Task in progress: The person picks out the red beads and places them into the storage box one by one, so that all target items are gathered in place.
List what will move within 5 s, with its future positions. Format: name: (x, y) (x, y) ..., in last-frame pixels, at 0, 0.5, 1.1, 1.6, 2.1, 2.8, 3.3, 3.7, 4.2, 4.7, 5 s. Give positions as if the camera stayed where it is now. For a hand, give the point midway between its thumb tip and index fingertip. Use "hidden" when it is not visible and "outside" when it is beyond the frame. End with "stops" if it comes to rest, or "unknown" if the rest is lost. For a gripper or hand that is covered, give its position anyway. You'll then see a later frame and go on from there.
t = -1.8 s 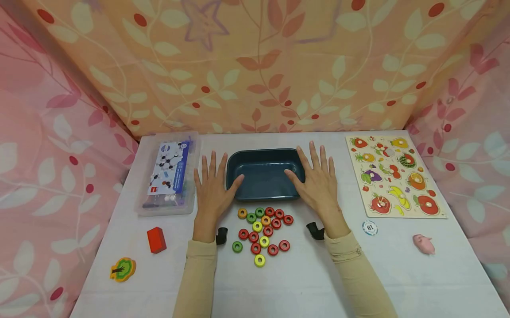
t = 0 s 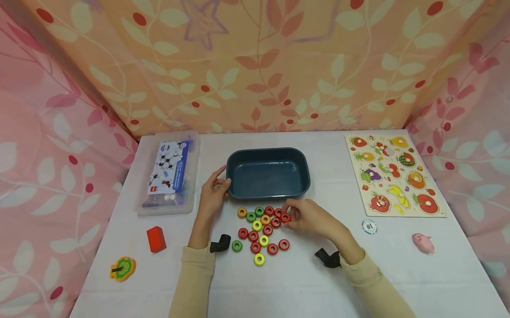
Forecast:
red ring bead: (285, 218) (267, 181) (244, 179) (239, 179) stops
red ring bead: (278, 213) (278, 213) (278, 213) (278, 213) (279, 213) (279, 214) (269, 207) (255, 186) (252, 182) (248, 179) (247, 180)
right hand: (282, 222) (263, 185) (245, 181) (246, 182) (265, 208) (277, 217) (265, 212) (253, 189) (248, 183) (246, 178) (248, 190)

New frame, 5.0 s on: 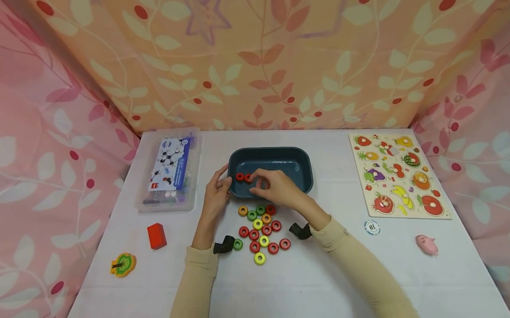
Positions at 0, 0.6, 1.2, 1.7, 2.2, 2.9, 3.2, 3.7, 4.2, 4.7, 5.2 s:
red ring bead: (271, 209) (271, 210) (267, 200) (263, 180) (257, 177) stops
red ring bead: (277, 226) (277, 226) (277, 226) (277, 226) (277, 226) (277, 226) (277, 226) (275, 226) (268, 182) (268, 177) (263, 174)
right hand: (250, 188) (269, 214) (266, 206) (258, 182) (253, 179) (253, 193) (266, 222) (273, 228) (266, 184) (265, 178) (265, 174)

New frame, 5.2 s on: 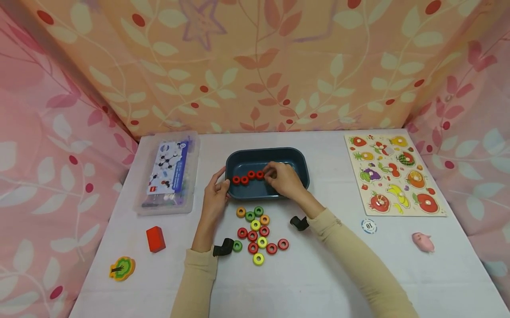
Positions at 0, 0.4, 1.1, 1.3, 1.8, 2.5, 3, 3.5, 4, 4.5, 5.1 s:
red ring bead: (264, 231) (264, 231) (264, 231) (264, 231) (262, 214) (265, 181) (256, 179) stops
red ring bead: (253, 236) (253, 236) (253, 236) (253, 236) (253, 236) (253, 236) (253, 236) (253, 236) (253, 236) (251, 235) (258, 188)
right hand: (262, 175) (260, 184) (264, 230) (264, 233) (263, 217) (264, 182) (257, 179) (261, 186) (255, 227) (248, 238) (256, 192)

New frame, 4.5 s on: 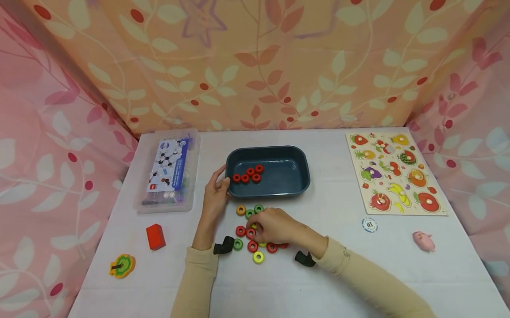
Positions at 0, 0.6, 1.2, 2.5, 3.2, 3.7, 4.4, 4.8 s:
red ring bead: (251, 233) (258, 187) (261, 177) (254, 173) stops
red ring bead: (241, 231) (241, 231) (241, 231) (240, 231) (246, 198) (263, 178) (262, 175) (260, 173)
right hand: (248, 236) (257, 191) (263, 179) (238, 234) (247, 200) (263, 180) (266, 179) (262, 184)

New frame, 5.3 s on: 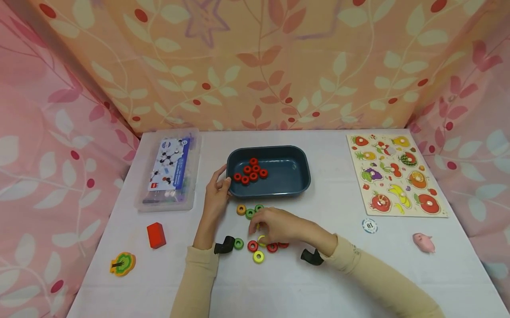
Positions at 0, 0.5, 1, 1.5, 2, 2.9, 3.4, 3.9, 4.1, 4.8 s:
red ring bead: (253, 246) (252, 246) (252, 210) (264, 178) (271, 178) (264, 171) stops
red ring bead: (284, 245) (284, 245) (284, 245) (284, 245) (284, 245) (284, 245) (283, 243) (278, 219) (276, 198) (269, 179)
right hand: (253, 239) (250, 250) (251, 214) (262, 181) (268, 179) (262, 191) (280, 246) (276, 223) (274, 202) (267, 181)

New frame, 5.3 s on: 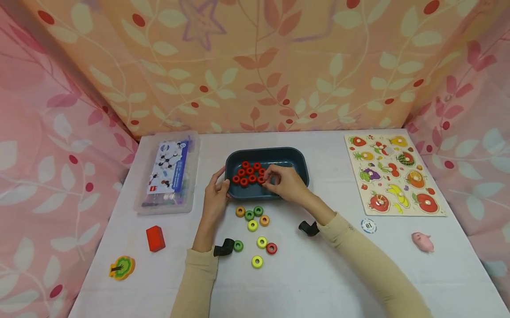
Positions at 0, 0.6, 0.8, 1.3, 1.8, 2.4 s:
red ring bead: (271, 248) (271, 248) (271, 248) (267, 230) (269, 177) (270, 175)
right hand: (263, 184) (269, 250) (272, 252) (265, 235) (267, 180) (269, 177)

